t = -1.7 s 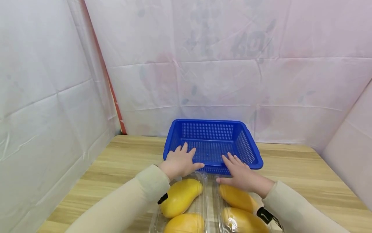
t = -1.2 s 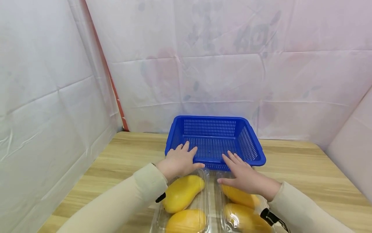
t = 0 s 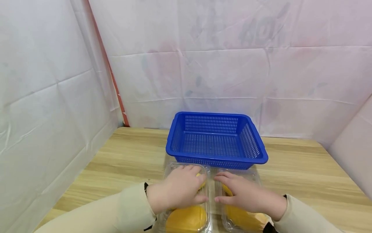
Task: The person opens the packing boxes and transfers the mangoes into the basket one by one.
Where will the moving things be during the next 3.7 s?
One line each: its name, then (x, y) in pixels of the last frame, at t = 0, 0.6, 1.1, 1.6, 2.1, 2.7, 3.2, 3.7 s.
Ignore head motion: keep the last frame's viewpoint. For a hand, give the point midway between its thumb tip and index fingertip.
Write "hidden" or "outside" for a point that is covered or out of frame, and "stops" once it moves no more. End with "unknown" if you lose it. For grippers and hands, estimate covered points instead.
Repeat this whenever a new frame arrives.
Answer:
left hand: (214, 192) (215, 224) (216, 231) outside outside outside outside outside
right hand: (219, 192) (218, 207) (222, 212) (225, 213) (220, 224) (219, 223) (217, 232) outside

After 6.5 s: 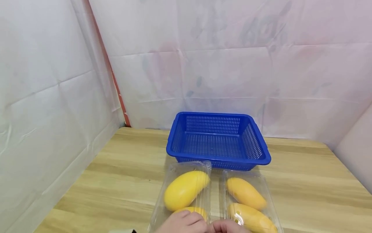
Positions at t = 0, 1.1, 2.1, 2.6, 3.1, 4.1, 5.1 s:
left hand: outside outside outside outside outside (217, 214) (218, 180)

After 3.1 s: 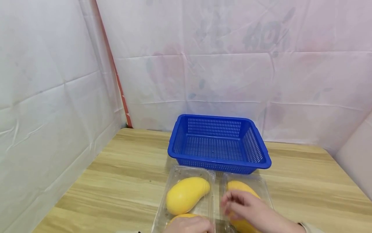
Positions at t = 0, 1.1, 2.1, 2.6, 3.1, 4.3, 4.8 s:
left hand: outside (218, 216) (219, 182) (218, 180) (219, 180) (220, 178) (216, 170)
right hand: (230, 211) (221, 176) (219, 177) (219, 178) (220, 176) stops

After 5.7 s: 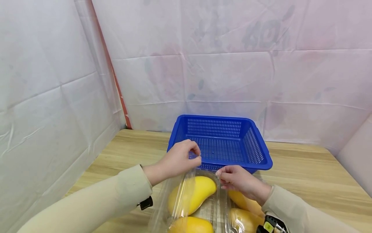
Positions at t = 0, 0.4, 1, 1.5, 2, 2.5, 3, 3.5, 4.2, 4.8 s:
clear plastic clamshell box: (187, 207) (187, 206) (176, 205) (171, 204) (168, 205) stops
left hand: (205, 160) (191, 151) (158, 146) (144, 151) (137, 163) (135, 169) (136, 173) (137, 176) (151, 169) (202, 195)
right hand: (223, 179) (226, 178) (227, 176) (227, 178) (227, 178) (223, 178) (227, 176) (242, 171) (257, 170) (258, 170)

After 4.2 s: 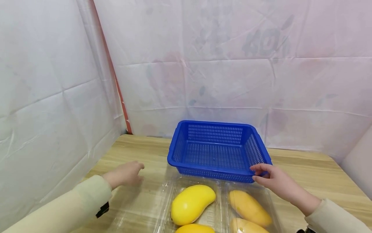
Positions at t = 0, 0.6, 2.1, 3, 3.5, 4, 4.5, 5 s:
bright yellow mango: (192, 203) (192, 203) (194, 203) (193, 200) (194, 197) (197, 197) (198, 196) (198, 193)
left hand: (151, 176) (203, 203) (207, 207) (205, 202) (206, 199) (207, 200) (205, 197) (204, 195)
right hand: (259, 178) (261, 178) (271, 165) stops

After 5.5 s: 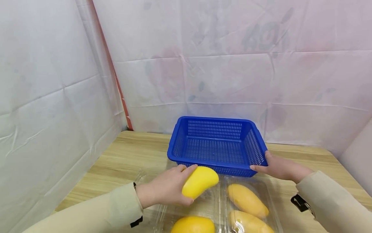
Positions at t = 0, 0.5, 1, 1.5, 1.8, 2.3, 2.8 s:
bright yellow mango: (195, 184) (197, 180) (198, 173) (201, 165) (199, 160) (199, 154) (201, 150)
left hand: (202, 185) (202, 180) (203, 173) (206, 164) (206, 159) (205, 152) (208, 148)

